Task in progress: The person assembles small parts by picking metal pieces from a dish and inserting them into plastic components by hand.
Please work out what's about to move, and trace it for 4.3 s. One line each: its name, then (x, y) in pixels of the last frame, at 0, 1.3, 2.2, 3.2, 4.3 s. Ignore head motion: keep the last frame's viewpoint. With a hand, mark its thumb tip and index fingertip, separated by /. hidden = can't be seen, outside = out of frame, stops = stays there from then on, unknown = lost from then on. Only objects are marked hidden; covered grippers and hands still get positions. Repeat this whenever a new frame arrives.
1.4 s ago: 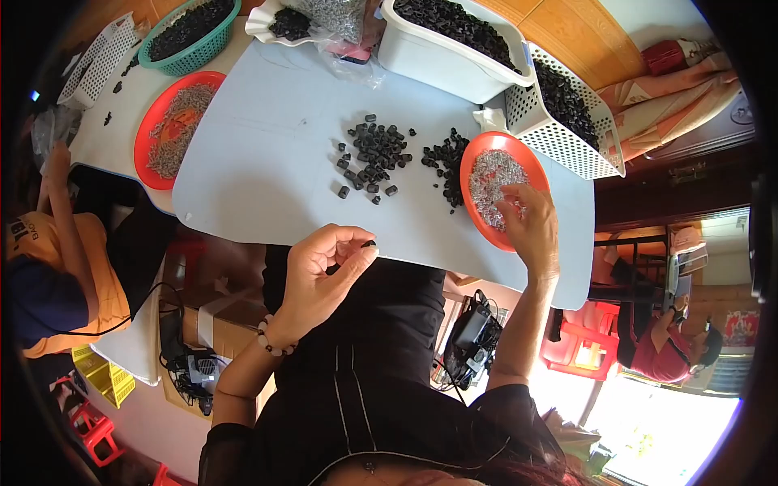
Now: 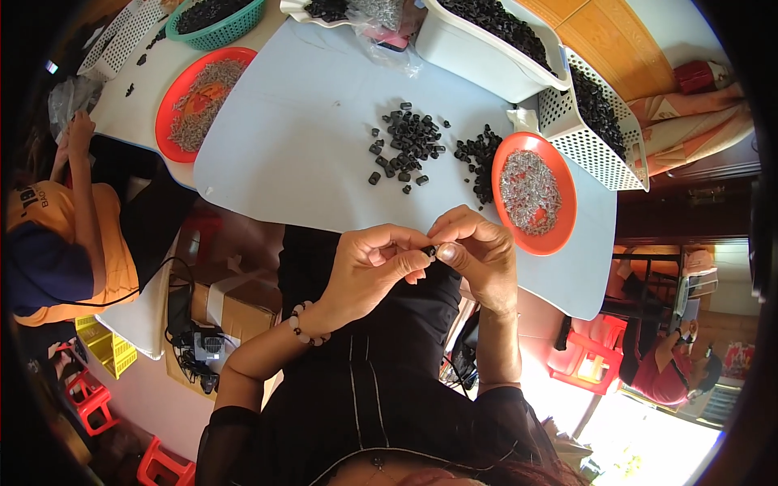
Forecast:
black plastic housing: (428, 252) hidden (405, 252) (404, 271) (401, 274)
small black plastic plunger: hidden (407, 189) (415, 251) hidden hidden
right hand: (436, 251)/(437, 240) (413, 194)/(413, 184) (417, 245)/(416, 241) (403, 271)/(412, 270) (402, 271)/(410, 275)

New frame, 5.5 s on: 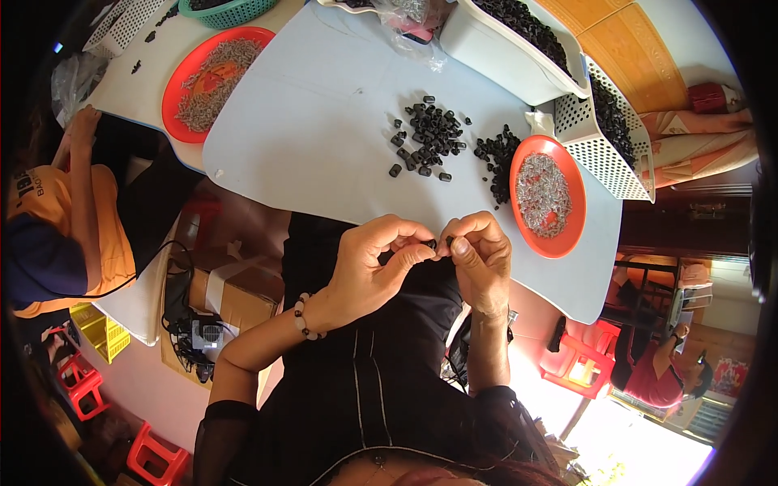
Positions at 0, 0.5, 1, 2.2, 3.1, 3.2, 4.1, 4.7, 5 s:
black plastic housing: (429, 244) (428, 243) (438, 260) (432, 275) (431, 278) (431, 279) (423, 239) (403, 205) (406, 208)
small black plastic plunger: (450, 241) (456, 239) (455, 260) hidden hidden hidden hidden hidden (449, 184)
left hand: (427, 248)/(426, 240) (426, 248)/(425, 238) (432, 262)/(433, 252) (425, 274)/(427, 266) (417, 273)/(427, 266) (418, 273)/(427, 266) (422, 236)/(424, 226) (411, 212)/(405, 203) (413, 214)/(405, 204)
right hand: (453, 244)/(451, 236) (454, 242)/(456, 231) (460, 263)/(460, 252) (437, 278)/(442, 273) (443, 281)/(413, 258) (445, 285)/(409, 263) (433, 235)/(420, 229) (452, 186)/(454, 174) (451, 161)/(450, 151)

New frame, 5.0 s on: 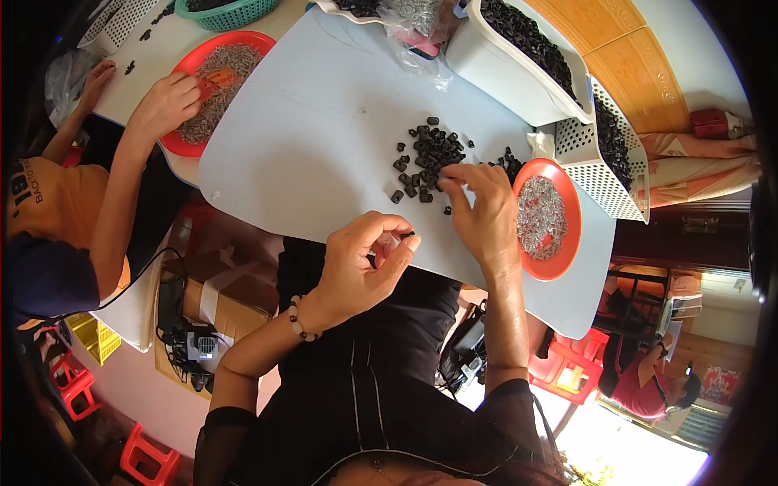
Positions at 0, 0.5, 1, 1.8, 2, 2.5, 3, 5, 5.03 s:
black plastic housing: (407, 234) (408, 236) (407, 237) (434, 274) (438, 277) (436, 277) (435, 281) (422, 283) (423, 280)
small black plastic plunger: hidden hidden (436, 184) (453, 279) (447, 277) (445, 282) (443, 281) hidden hidden
left hand: (414, 241)/(406, 231) (416, 241)/(407, 232) (416, 243)/(407, 234) (434, 282)/(430, 268) (437, 283)/(433, 272) (433, 282)/(429, 272) (432, 286)/(428, 278) (417, 287)/(418, 277) (424, 287)/(420, 274)
right hand: (452, 185)/(452, 175) (461, 183)/(459, 172) (448, 192)/(448, 178) (455, 288)/(457, 270) (451, 287)/(453, 271) (454, 283)/(444, 270) (447, 285)/(446, 272) (425, 283)/(430, 273) (429, 279)/(433, 266)

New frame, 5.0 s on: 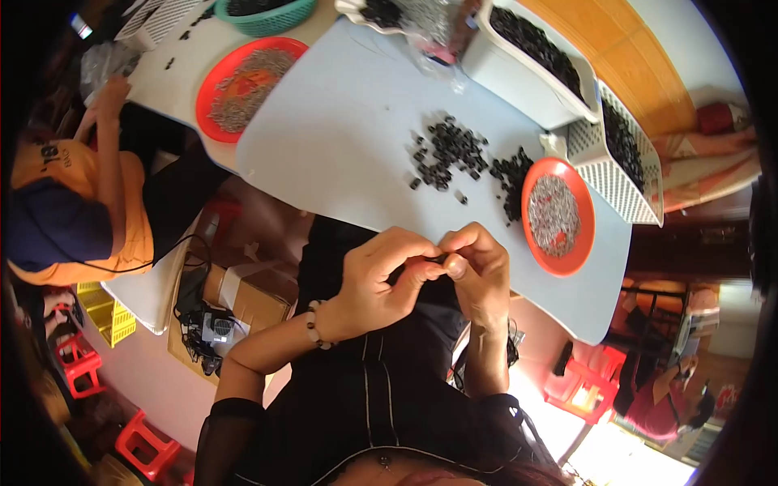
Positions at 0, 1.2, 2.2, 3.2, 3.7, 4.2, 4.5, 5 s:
black plastic housing: (438, 259) (448, 251) (447, 263) (448, 253) (428, 229) (426, 223) (421, 218) (442, 240)
small black plastic plunger: hidden (459, 252) (455, 265) (452, 253) hidden hidden hidden (465, 193)
small black plastic plunger: hidden hidden hidden hidden hidden hidden (427, 153) (452, 245)
left hand: (439, 265)/(435, 252) (442, 255)/(444, 243) (442, 269)/(446, 255) (441, 255)/(445, 246) (428, 238)/(425, 229) (424, 230)/(422, 225) (420, 227)/(421, 219) (439, 244)/(440, 233)
right hand: (444, 257)/(448, 247) (465, 254)/(465, 243) (459, 270)/(459, 265) (453, 260)/(456, 256) (462, 209)/(465, 195) (436, 160)/(434, 151) (438, 161)/(436, 150) (453, 249)/(454, 238)

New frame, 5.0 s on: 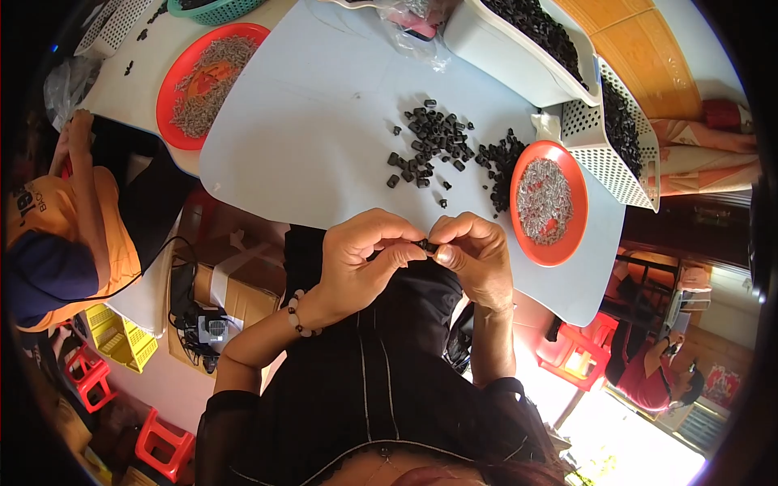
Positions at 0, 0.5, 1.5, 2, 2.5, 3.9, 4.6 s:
black plastic housing: (422, 244) (434, 264) (443, 265) (440, 259) (437, 254) hidden (432, 225)
small black plastic plunger: (433, 248) (439, 264) (449, 265) hidden hidden hidden hidden
left hand: (418, 250)/(419, 237) (424, 261)/(429, 253) (439, 265)/(441, 254) (435, 271)/(444, 262) (436, 257)/(436, 248) (417, 232)/(421, 223) (431, 232)/(431, 214)
right hand: (434, 253)/(436, 240) (442, 268)/(444, 258) (476, 267)/(434, 247) (452, 276)/(426, 258) (451, 259)/(431, 241) (443, 136)/(447, 126) (443, 229)/(444, 218)

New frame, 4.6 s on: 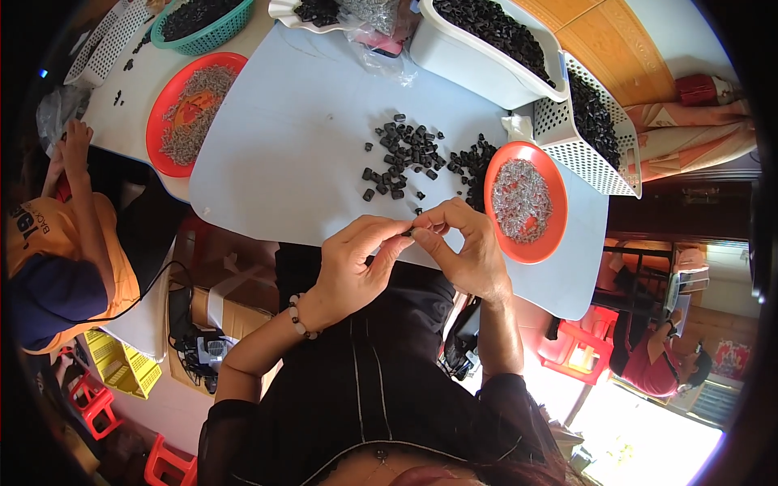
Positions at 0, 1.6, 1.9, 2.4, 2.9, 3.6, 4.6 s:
black plastic housing: (407, 233) (428, 239) (486, 218) (515, 226) (502, 230) (470, 250) (399, 239)
small metal spring: hidden (530, 200) (525, 212) (528, 228) (507, 230) (478, 250) hidden
left hand: (407, 240)/(405, 223) (428, 246)/(430, 231) (486, 230)/(489, 217) (521, 235)/(519, 225) (503, 238)/(509, 227) (467, 257)/(471, 243) (399, 250)/(401, 232)
right hand: (419, 236)/(419, 226) (536, 199)/(531, 197) (530, 214)/(520, 213) (539, 221)/(533, 217) (516, 233)/(520, 230) (487, 253)/(489, 246) (404, 159)/(398, 148)

